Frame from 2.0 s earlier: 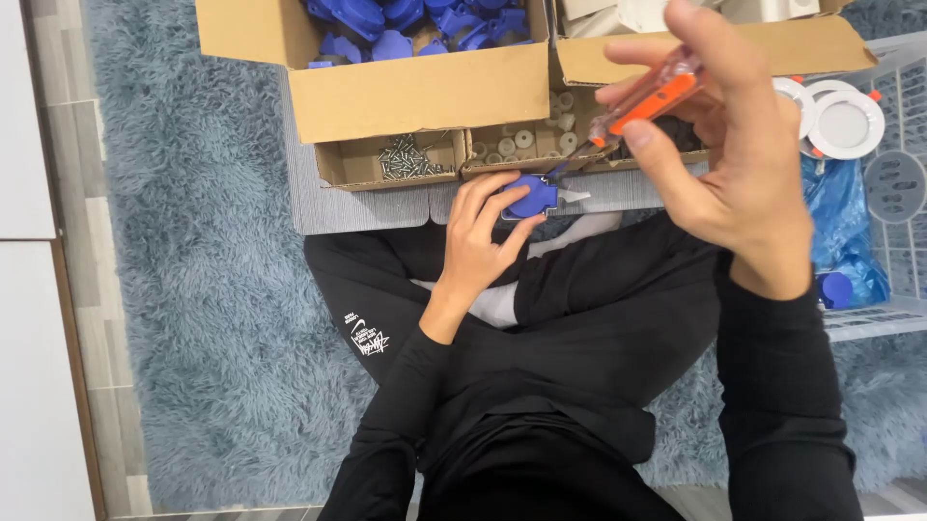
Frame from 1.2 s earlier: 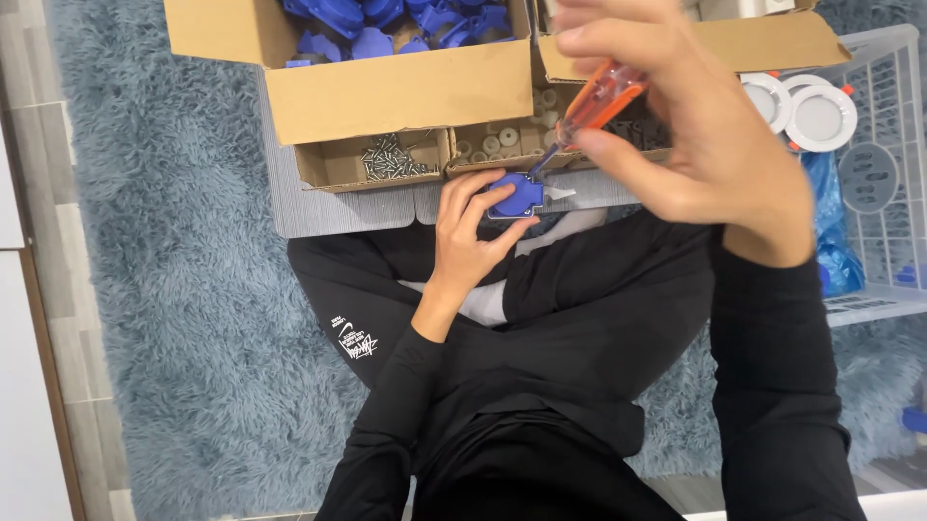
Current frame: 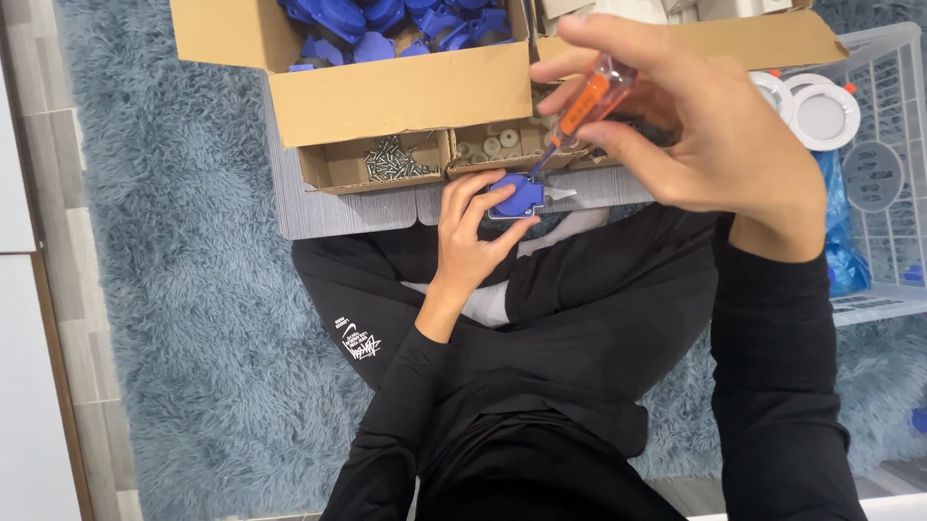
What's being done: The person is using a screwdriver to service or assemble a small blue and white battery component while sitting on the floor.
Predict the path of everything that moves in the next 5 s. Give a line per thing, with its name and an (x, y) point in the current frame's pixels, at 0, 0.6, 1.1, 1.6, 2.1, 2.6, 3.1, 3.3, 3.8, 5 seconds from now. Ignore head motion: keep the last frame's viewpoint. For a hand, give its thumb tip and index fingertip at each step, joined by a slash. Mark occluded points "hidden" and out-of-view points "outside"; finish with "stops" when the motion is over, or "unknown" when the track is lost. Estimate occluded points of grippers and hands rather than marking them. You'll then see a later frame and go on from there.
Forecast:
right hand: (586, 125)/(568, 33) (501, 107)/(572, 58) (555, 138)/(566, 48) (502, 119)/(574, 43) (547, 127)/(558, 43) (495, 127)/(574, 49) (570, 131)/(563, 46) (540, 114)/(563, 50) (491, 136)/(570, 45) (552, 140)/(551, 48)

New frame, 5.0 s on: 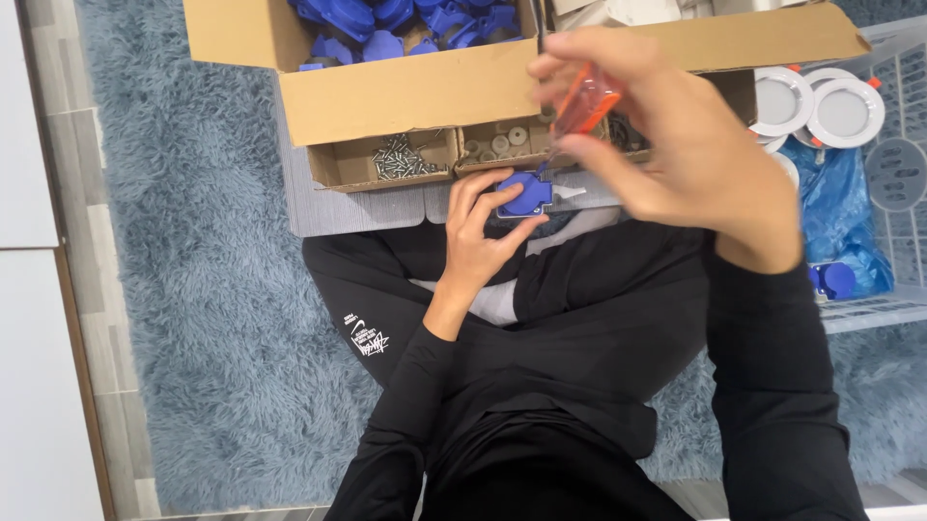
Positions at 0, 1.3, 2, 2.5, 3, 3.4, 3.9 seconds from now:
orange-handled screwdriver: (575, 114) (576, 136) (742, 183) (667, 232) (677, 243) (710, 245) (509, 169)
left hand: (543, 215)/(518, 188) (540, 216)/(515, 188) (546, 212)/(521, 192) (541, 219)/(518, 192) (526, 220)/(504, 200) (536, 234)/(490, 205) (516, 287)/(504, 267)
right hand: (559, 138)/(558, 45) (542, 165)/(630, 78) (734, 185)/(875, 72) (681, 215)/(691, 183) (705, 215)/(710, 198) (768, 216)/(763, 202) (533, 179)/(572, 149)

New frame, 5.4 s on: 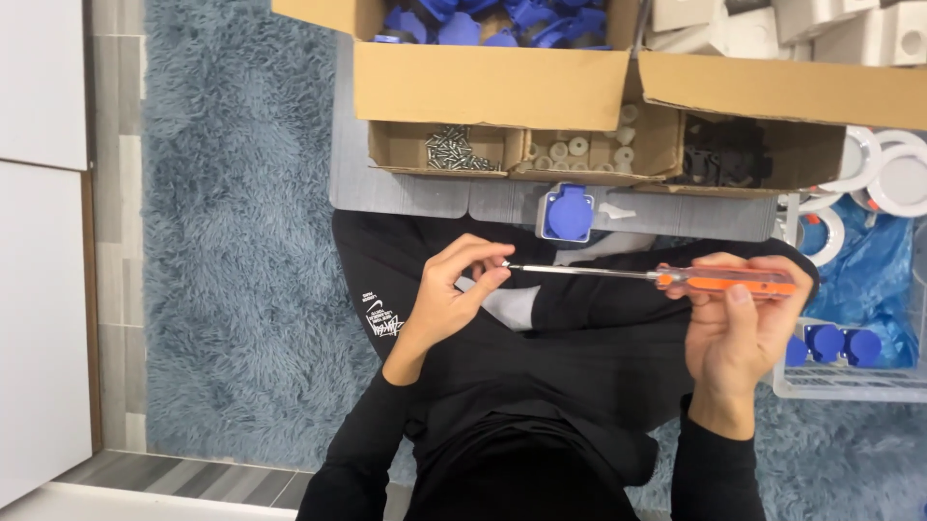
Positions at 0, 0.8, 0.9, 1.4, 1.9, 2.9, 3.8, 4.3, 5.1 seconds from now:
orange-handled screwdriver: (666, 278) (679, 280) (677, 278) (674, 279) (670, 278) (689, 289) (647, 300) (688, 283) (799, 189)
small metal screw: (503, 265) (516, 262) (518, 259) (519, 264) (519, 265) (540, 313) (527, 348) (546, 320) (618, 208)
left hand: (507, 270)/(513, 251) (508, 266)/(506, 258) (510, 266)/(508, 260) (511, 267)/(512, 264) (513, 270)/(513, 266) (544, 324)/(538, 302) (558, 236)/(587, 220) (575, 238)/(582, 213) (591, 245)/(572, 208)
right hand: (736, 282)/(756, 268) (747, 285)/(766, 273) (748, 284)/(763, 272) (744, 285)/(759, 272) (743, 284)/(751, 270) (762, 273)/(795, 247) (702, 286)/(746, 244) (748, 267)/(805, 232) (890, 181)/(878, 153)

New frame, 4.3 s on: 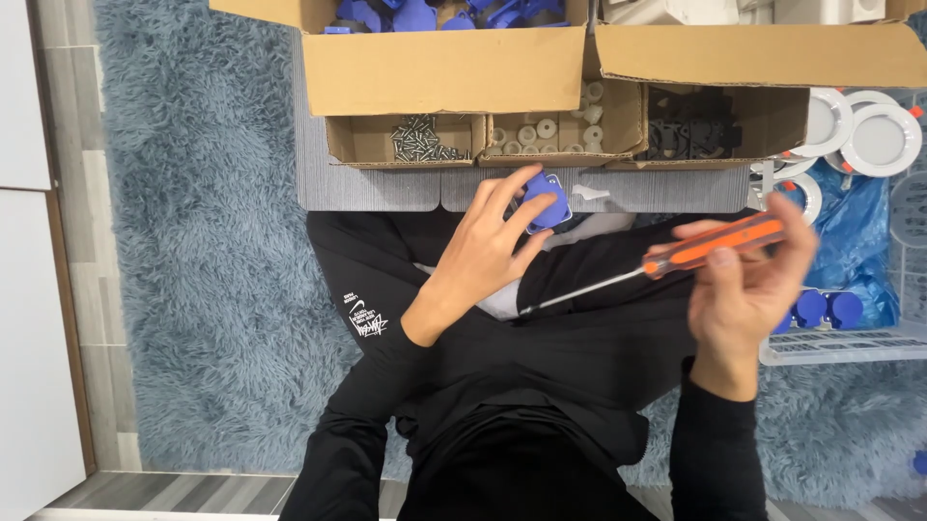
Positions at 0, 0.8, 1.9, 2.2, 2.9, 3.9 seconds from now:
orange-handled screwdriver: (662, 263) (760, 161) (691, 159) (689, 159) (670, 178) (682, 170)
small metal screw: (524, 311) (584, 193) (569, 198) (571, 199) hidden hidden
left hand: (548, 225)/(552, 199) (566, 231)/(542, 195) stops
right hand: (719, 243)/(773, 204) (847, 146)/(836, 118) (724, 162)/(837, 71) (681, 158)/(796, 74) (675, 197)/(720, 123) (619, 144)/(753, 96)

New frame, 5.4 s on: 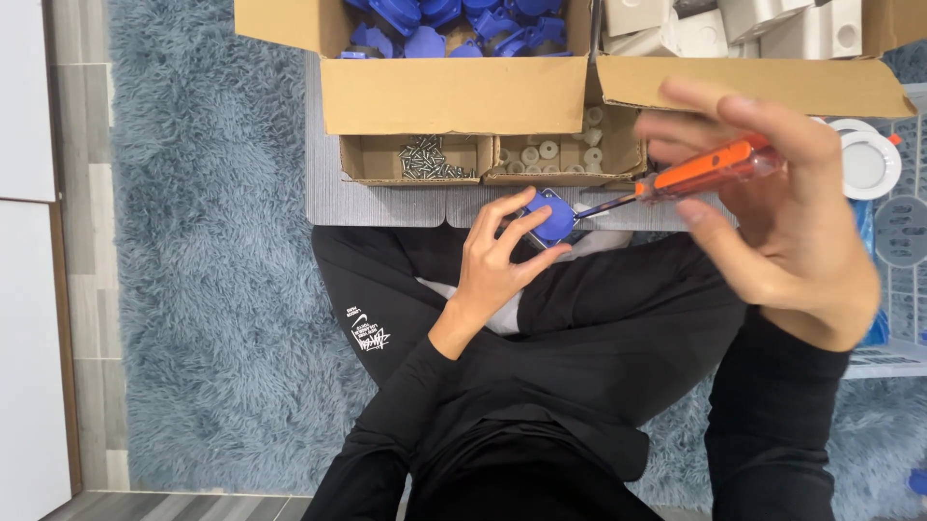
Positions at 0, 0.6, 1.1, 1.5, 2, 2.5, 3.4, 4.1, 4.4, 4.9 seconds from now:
orange-handled screwdriver: (678, 179) (674, 182) (664, 188) (662, 195) (657, 193) (656, 189) (655, 191) (655, 191) (651, 182) (655, 192)
right hand: (688, 203)/(726, 113) (638, 187)/(722, 118) (628, 196)/(697, 124) (667, 218)/(704, 123) (613, 179)/(697, 136) (637, 178)/(686, 118) (609, 174)/(689, 128) (673, 209)/(686, 114) (646, 197)/(687, 112) (617, 174)/(698, 135)

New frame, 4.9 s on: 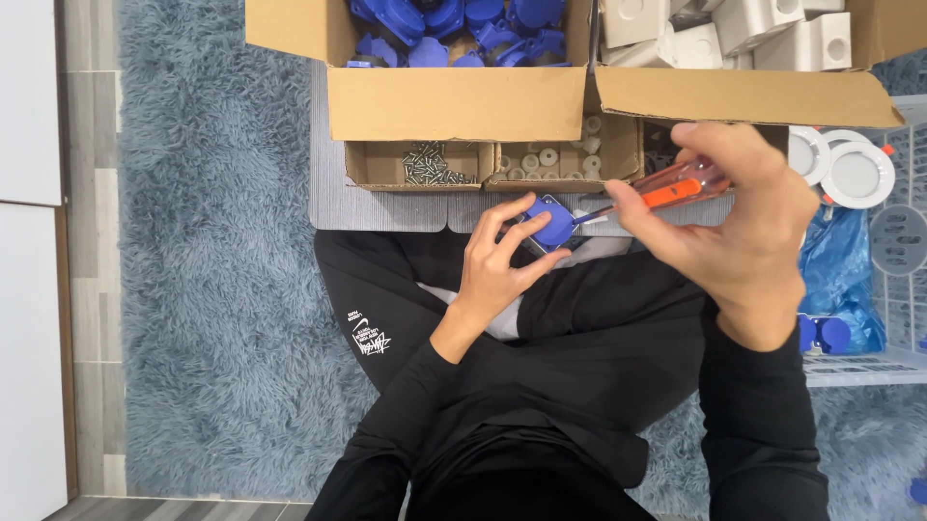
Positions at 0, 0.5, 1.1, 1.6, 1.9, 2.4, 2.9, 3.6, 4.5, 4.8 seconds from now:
orange-handled screwdriver: (652, 194) (645, 185) (645, 194) (648, 197) (645, 196) (645, 193) (647, 192) (647, 190) (667, 212) (691, 209)
right hand: (615, 177)/(693, 138) (642, 194)/(675, 121) (648, 213)/(684, 143) (621, 220)/(696, 143) (614, 215)/(697, 145) (609, 211)/(698, 143) (610, 209)/(701, 137) (611, 211)/(702, 138) (645, 222)/(701, 158) (716, 214)/(850, 158)

